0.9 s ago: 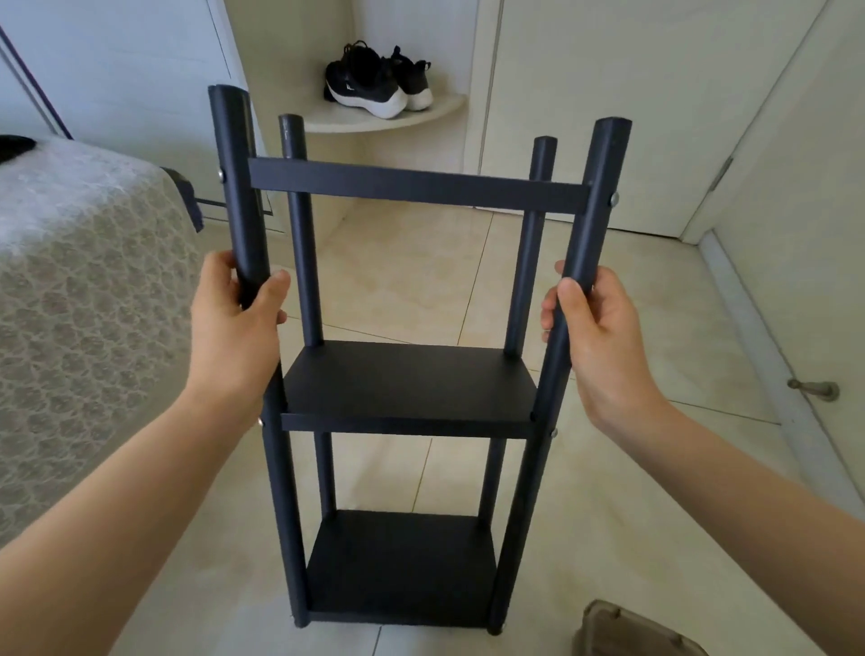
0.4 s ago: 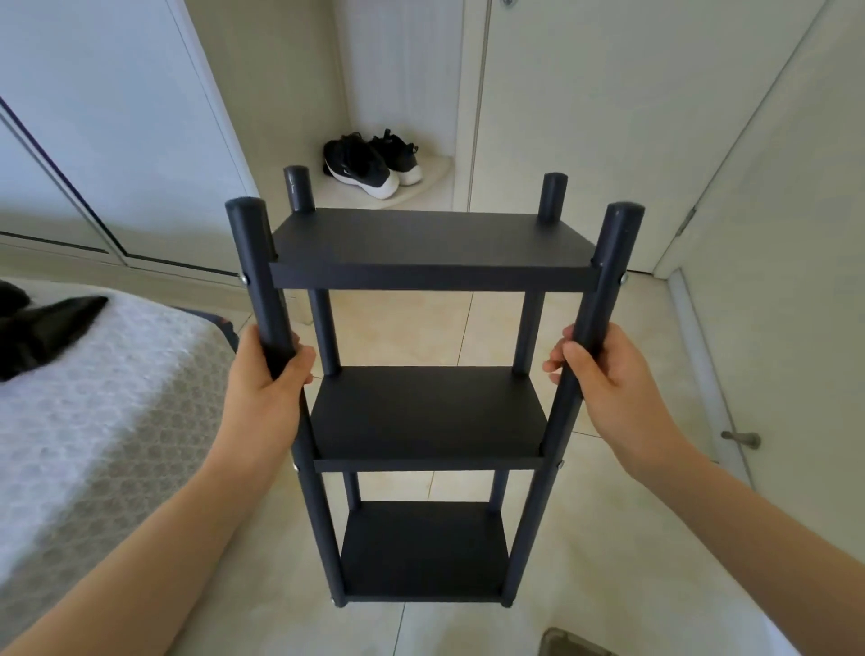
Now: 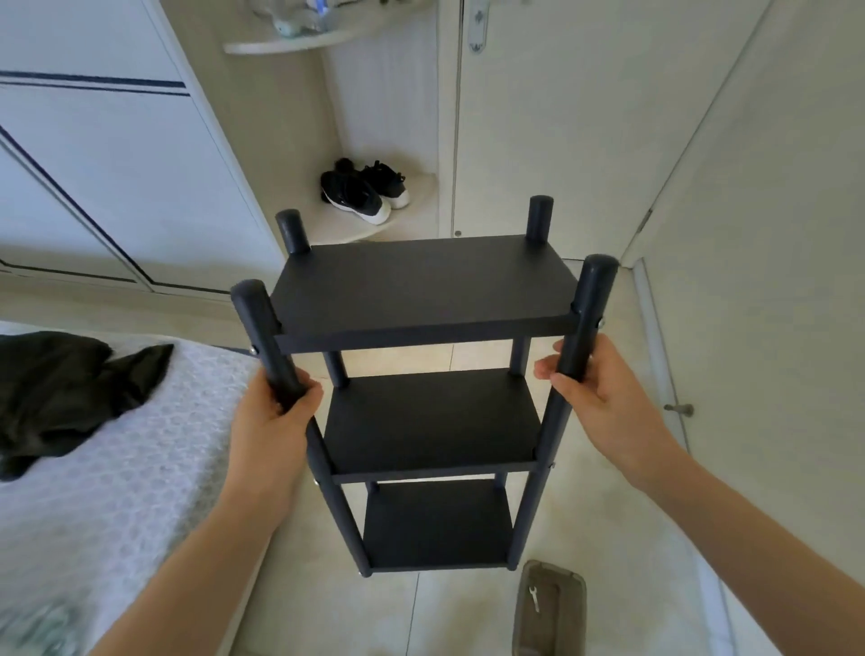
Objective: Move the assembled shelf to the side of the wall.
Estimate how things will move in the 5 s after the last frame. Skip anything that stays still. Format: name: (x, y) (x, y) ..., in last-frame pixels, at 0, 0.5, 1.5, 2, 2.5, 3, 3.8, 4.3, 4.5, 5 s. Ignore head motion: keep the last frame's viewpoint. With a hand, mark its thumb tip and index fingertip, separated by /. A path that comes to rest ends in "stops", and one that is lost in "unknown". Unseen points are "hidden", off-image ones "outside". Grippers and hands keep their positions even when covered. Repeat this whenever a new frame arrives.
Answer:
black three-tier shelf: (430, 392) (397, 428) (656, 204) (745, 179) (837, 221) (789, 316) (748, 362) (741, 365) (738, 367) (750, 374)
left hand: (317, 388)/(311, 382) (254, 407)/(232, 404) (562, 161)/(571, 141) (686, 142)/(694, 127) (804, 146)/(755, 192) (721, 274)/(718, 276) (694, 314)/(701, 318) (721, 316)/(721, 323) (746, 321)/(730, 326) (764, 326)/(753, 325)
right hand: (546, 364)/(553, 349) (565, 424)/(581, 388) (789, 249)/(793, 236) (859, 238)/outside outside (818, 377)/(823, 371) (739, 418)/(753, 413) (757, 410)/(761, 427) (784, 407)/(783, 430) (793, 425)/(794, 441)

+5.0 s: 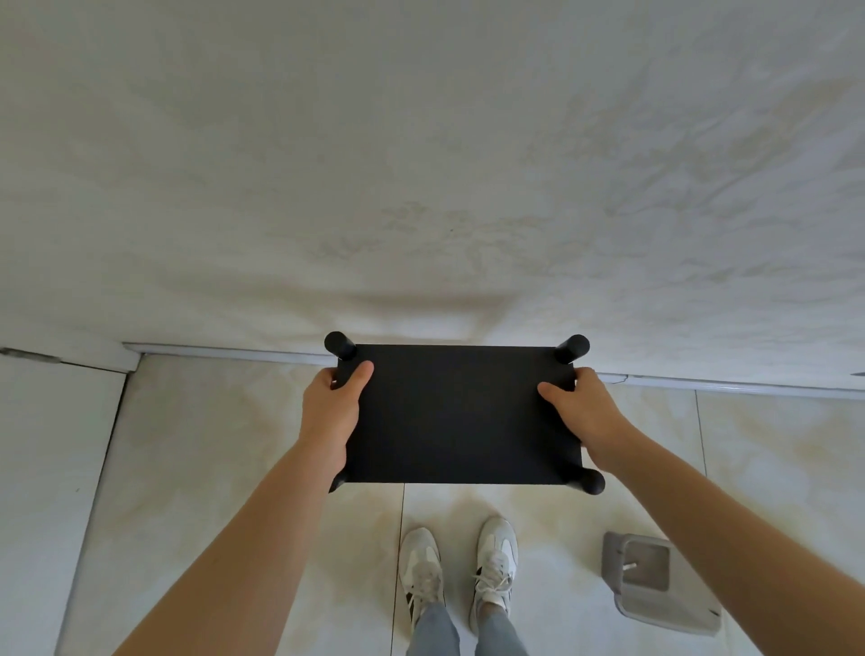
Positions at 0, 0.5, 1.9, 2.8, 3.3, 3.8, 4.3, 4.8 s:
black three-tier shelf: (458, 413) (458, 374) (378, 368) (424, 411) (497, 453) (517, 405) (491, 374) (499, 375)
left hand: (362, 358)/(360, 375) (366, 318)/(362, 340) (284, 319)/(281, 333) (328, 359)/(323, 367) (395, 404)/(394, 402) (418, 359)/(414, 357) (395, 327)/(389, 327) (403, 333)/(394, 329)
right hand: (542, 381)/(558, 380) (542, 344)/(555, 345) (459, 346)/(479, 329) (508, 371)/(532, 369) (578, 409)/(599, 413) (597, 363)/(616, 367) (574, 336)/(586, 338) (579, 342)/(595, 335)

